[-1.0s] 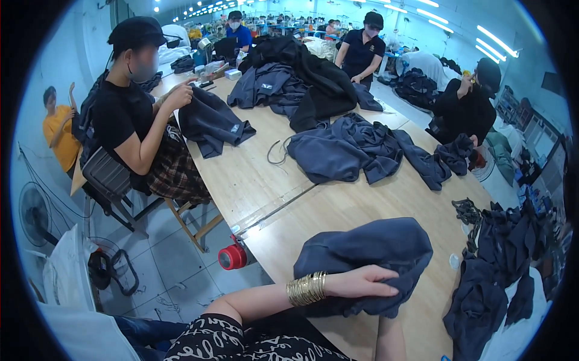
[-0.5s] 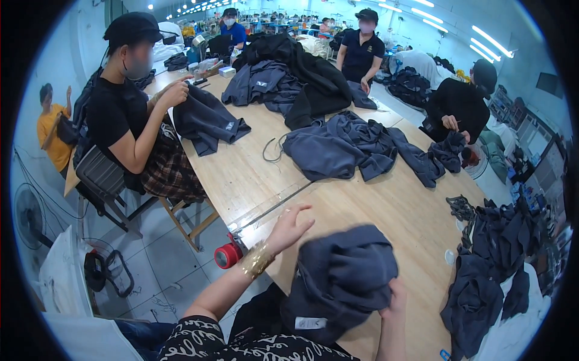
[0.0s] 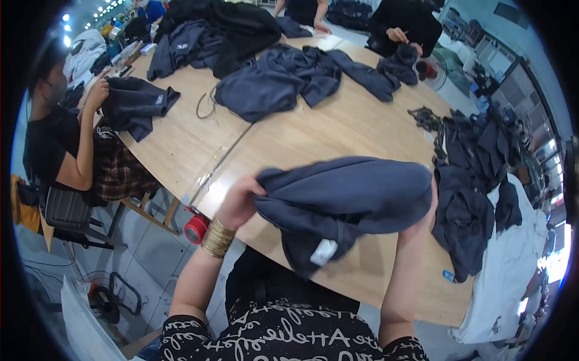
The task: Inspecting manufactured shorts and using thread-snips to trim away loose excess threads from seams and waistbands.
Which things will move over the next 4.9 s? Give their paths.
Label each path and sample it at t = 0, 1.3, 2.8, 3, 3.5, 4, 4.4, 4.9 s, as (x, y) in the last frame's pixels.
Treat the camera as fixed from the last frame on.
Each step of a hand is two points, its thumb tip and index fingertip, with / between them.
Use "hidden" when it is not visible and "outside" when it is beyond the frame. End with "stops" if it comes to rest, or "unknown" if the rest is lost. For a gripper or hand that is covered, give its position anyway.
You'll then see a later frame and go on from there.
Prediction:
dark navy shorts: (339, 203) (316, 210) (345, 168) (363, 165) (390, 174) (338, 236) (333, 241) (333, 241)
left hand: (261, 187)/(282, 173) (281, 190)/(296, 187) (296, 108)/(275, 116) (303, 42)/(283, 57) (275, 67)/(292, 81) (293, 165)/(293, 152) (325, 192)/(331, 183) (333, 196)/(334, 191)
right hand: (429, 173)/(413, 165) (352, 209)/(347, 204) (476, 146)/(463, 137) (499, 134)/(482, 123) (502, 172)/(495, 178) (388, 170)/(400, 162) (351, 203)/(351, 188) unknown

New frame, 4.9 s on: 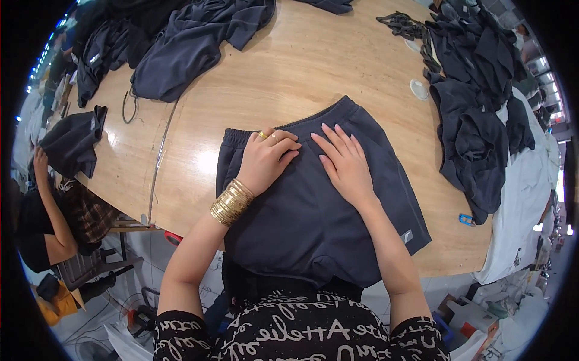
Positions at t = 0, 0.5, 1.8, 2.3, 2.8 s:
blue thread snips: (467, 219) (467, 219) (451, 201) (346, 159) (335, 149)
left hand: (296, 152)/(294, 146) (294, 144)/(292, 141) (296, 136)/(294, 134) (298, 144)/(295, 140) (297, 142)/(295, 138)

